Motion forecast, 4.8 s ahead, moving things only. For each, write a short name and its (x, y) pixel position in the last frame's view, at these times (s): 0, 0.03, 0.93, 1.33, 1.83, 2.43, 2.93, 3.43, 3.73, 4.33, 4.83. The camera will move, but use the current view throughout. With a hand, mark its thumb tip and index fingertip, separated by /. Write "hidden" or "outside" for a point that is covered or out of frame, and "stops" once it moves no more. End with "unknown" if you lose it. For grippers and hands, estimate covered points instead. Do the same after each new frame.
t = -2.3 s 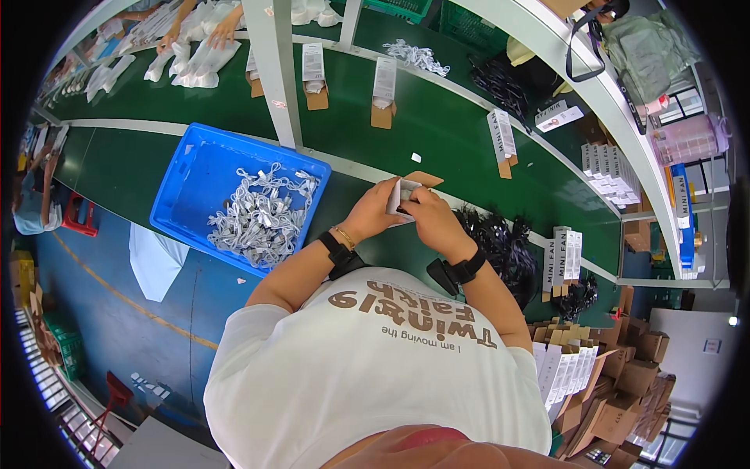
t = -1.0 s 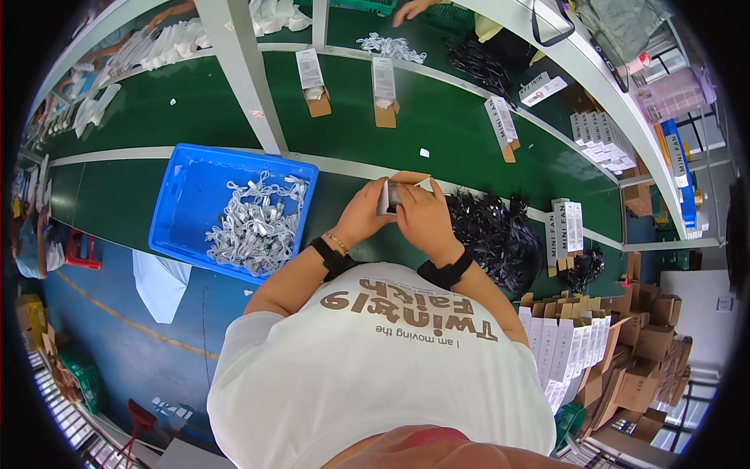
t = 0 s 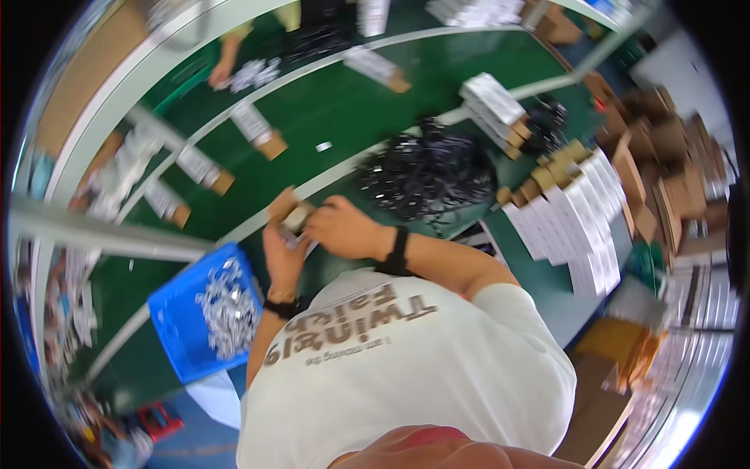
white mini fan box: (295, 219) (296, 221) (356, 179) (508, 190) (529, 228) (528, 220) (530, 214) (535, 212) (538, 211) (543, 209) (555, 209)
tied bundle of black lanyards: (545, 124) (545, 124) (545, 124) (545, 124) (545, 124) (545, 124) (545, 124) (545, 124) (545, 124) (545, 124) (533, 139)
left hand: (314, 235)/(285, 210) (315, 238)/(285, 213) (338, 198)/(314, 175) (417, 212)/(419, 193) (385, 224)/(385, 211) (385, 227)/(385, 212) (371, 230)/(368, 218) (363, 233)/(359, 225) (360, 235)/(357, 228) stops
right hand: (327, 236)/(319, 233) (324, 237)/(317, 235) (360, 216)/(358, 183) (483, 230)/(506, 203) (512, 256)/(525, 237) (518, 248)/(531, 231) (527, 243)/(538, 226) unknown

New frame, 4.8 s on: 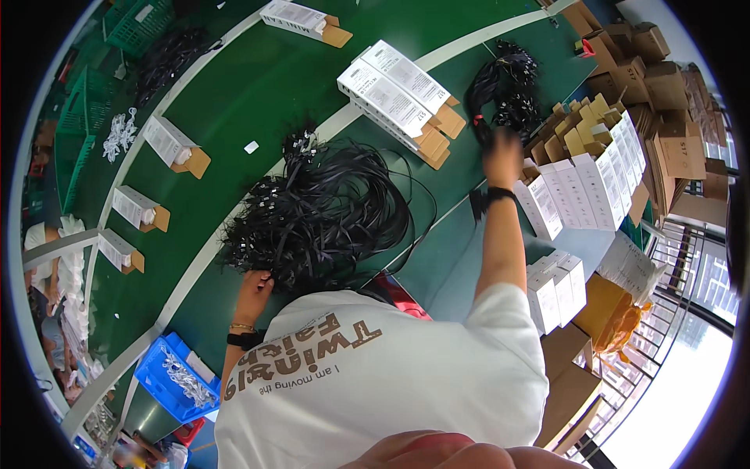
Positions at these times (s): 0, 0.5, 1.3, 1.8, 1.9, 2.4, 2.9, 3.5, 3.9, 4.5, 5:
tied bundle of black lanyards: (504, 94) (491, 93) (517, 70) stops
black lanyard: hidden hidden (347, 251) (175, 387) (156, 415) (202, 366) (165, 394) (201, 339) (181, 351) (257, 322) (378, 155)
coiled white cable: hidden hidden hidden hidden hidden hidden hidden (156, 337) (187, 347) (277, 337) (395, 143)
left hand: (271, 282)/(268, 276) (275, 291)/(271, 283) (193, 268)/(190, 256) (205, 372)/(159, 330) (204, 397)/(192, 364) (192, 371)/(193, 364) (169, 342)/(170, 337) (165, 341)/(161, 336) (179, 360)/(175, 352) (245, 332)/(244, 324) (371, 173)/(373, 167)
right hand: (492, 151)/(502, 129) (472, 133)/(471, 117) (346, 261)/(347, 252) (145, 413)/(116, 394) unknown

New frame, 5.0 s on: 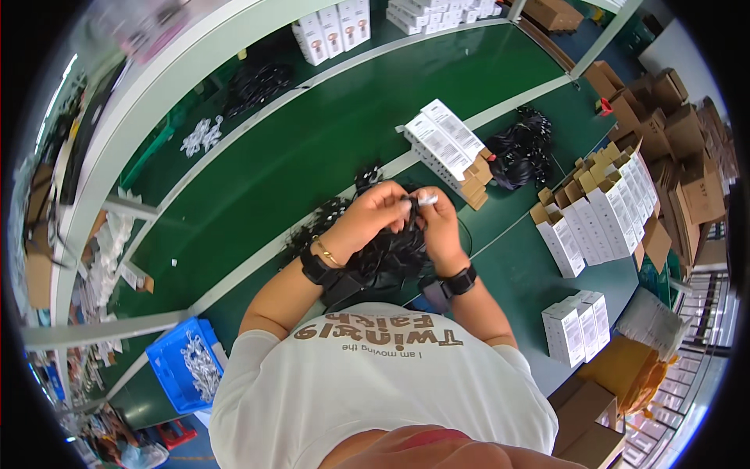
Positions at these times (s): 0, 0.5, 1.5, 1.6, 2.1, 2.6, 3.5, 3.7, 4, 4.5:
white mini fan box: (443, 142) (445, 146) (422, 229) (420, 235) (423, 237) (422, 227) (412, 217) (434, 228) (515, 243) (576, 242)
black lanyard: (414, 206) (478, 173) (428, 233) (425, 242) hidden hidden hidden hidden hidden hidden
coiled white cable: (424, 200) (477, 177) (419, 223) (416, 233) hidden hidden hidden hidden hidden hidden
left hand: (410, 214)/(411, 212) (432, 146)/(428, 120) (416, 251)/(417, 210) (416, 254)/(417, 214) (418, 259)/(422, 220) (415, 247)/(413, 208) (401, 237)/(395, 202) (418, 256)/(421, 214) (408, 262)/(418, 236) (369, 266)/(367, 261)
right hand: (414, 199)/(405, 199) (480, 178)/(476, 175) (432, 241)/(436, 227) (431, 249)/(431, 237) (436, 244)/(432, 233) (436, 257)/(430, 241) (401, 253)/(430, 221) (419, 246)/(460, 214) (495, 253)/(536, 243) (567, 237)/(585, 222)

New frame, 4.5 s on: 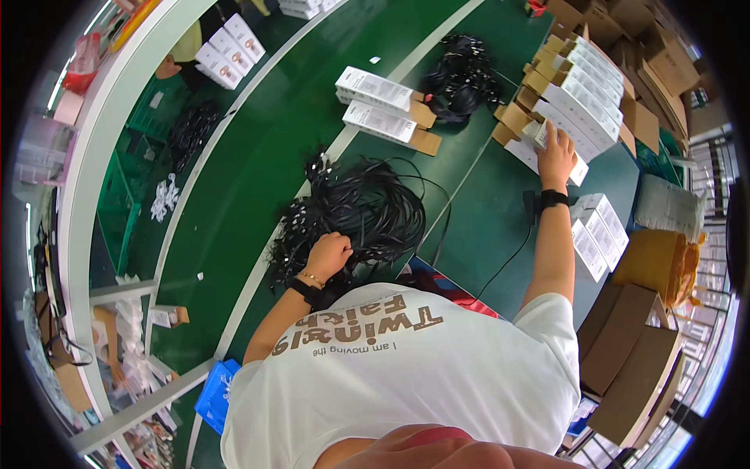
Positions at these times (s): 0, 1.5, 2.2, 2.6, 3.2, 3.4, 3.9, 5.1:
black lanyard: (349, 243) (240, 309) (221, 338) (233, 375) (227, 352) (245, 343) (240, 349) (375, 162)
coiled white cable: hidden hidden hidden hidden hidden (234, 368) (240, 345) (387, 158)
left hand: (350, 252)/(346, 247) (228, 343)/(234, 337) (223, 377)/(225, 375) (226, 380)/(227, 379) (243, 364)/(242, 360) (232, 369)/(229, 367) (242, 360)/(238, 353) (373, 186)/(374, 170)
right hand: (539, 147)/(551, 124) (286, 225)/(285, 229) (259, 278)/(249, 257) (238, 375)/(240, 367) (227, 353)/(227, 351) (245, 344)/(244, 340) (249, 348)/(245, 346) (383, 166)/(369, 160)

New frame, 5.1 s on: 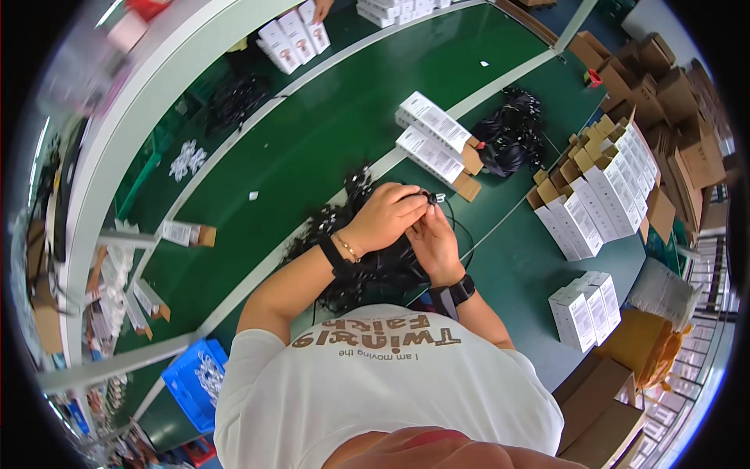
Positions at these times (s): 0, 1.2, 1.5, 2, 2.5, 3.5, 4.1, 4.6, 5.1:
white mini fan box: (438, 123) (421, 208) (418, 215) (415, 220) (417, 227) (415, 229) (414, 233) (417, 228) (468, 222)
black lanyard: (427, 198) (411, 225) (421, 224) hidden hidden hidden hidden hidden hidden
coiled white cable: (438, 198) (402, 222) (414, 222) (410, 224) hidden hidden hidden hidden hidden
left hand: (417, 220)/(424, 207) (418, 234)/(417, 191) (418, 235)/(414, 196) (415, 238)/(412, 199) (419, 239)/(416, 206) (415, 246)/(406, 214) (408, 248)/(396, 215) (410, 238)/(405, 209) (424, 240)/(419, 217)
right hand: (432, 205)/(420, 194) (419, 236)/(414, 226) (428, 229)/(429, 218) (426, 232)/(421, 223) (431, 234)/(426, 229) (446, 268)/(450, 250) (430, 261)/(417, 246) (424, 256)/(417, 241) (467, 244)/(500, 216)

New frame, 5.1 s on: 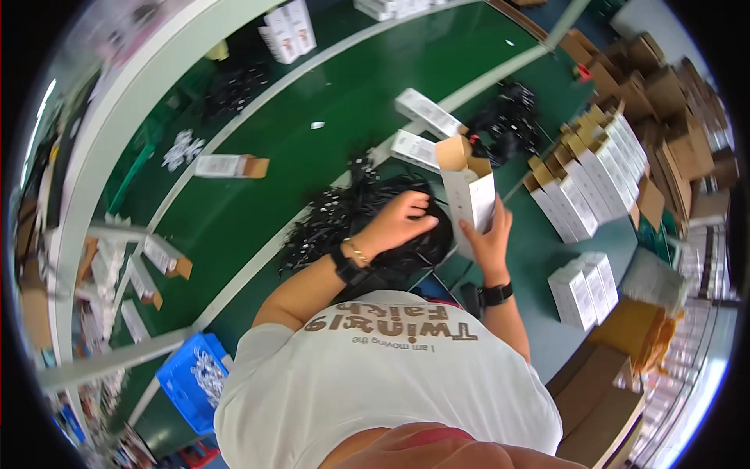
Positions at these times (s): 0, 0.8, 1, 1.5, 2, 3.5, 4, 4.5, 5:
white mini fan box: (470, 199) (562, 198) (576, 202) stops
white mini fan box: (226, 166) (228, 157) (225, 168) (198, 222) (205, 326) (210, 315) stops
black lanyard: hidden hidden hidden (476, 249) (312, 256) (226, 348) (272, 325) (257, 366) (230, 353)
coiled white cable: hidden hidden hidden hidden hidden hidden (196, 343) (230, 345) (219, 347)
left hand: (428, 218)/(422, 197) (263, 151)/(259, 135) (250, 168)/(251, 159) (175, 227)/(175, 227) (198, 319)/(185, 316) (207, 342)/(211, 339) (202, 348)/(201, 346) (229, 360)/(225, 355) (221, 357)/(220, 354)
right hand: (467, 223)/(499, 195) (546, 210)/(557, 189) (491, 236)/(494, 214) (480, 229)/(482, 229) (326, 262)/(299, 241) (228, 350)/(232, 351) (273, 326)/(266, 318) (249, 349)/(241, 344) (255, 357)/(246, 353)

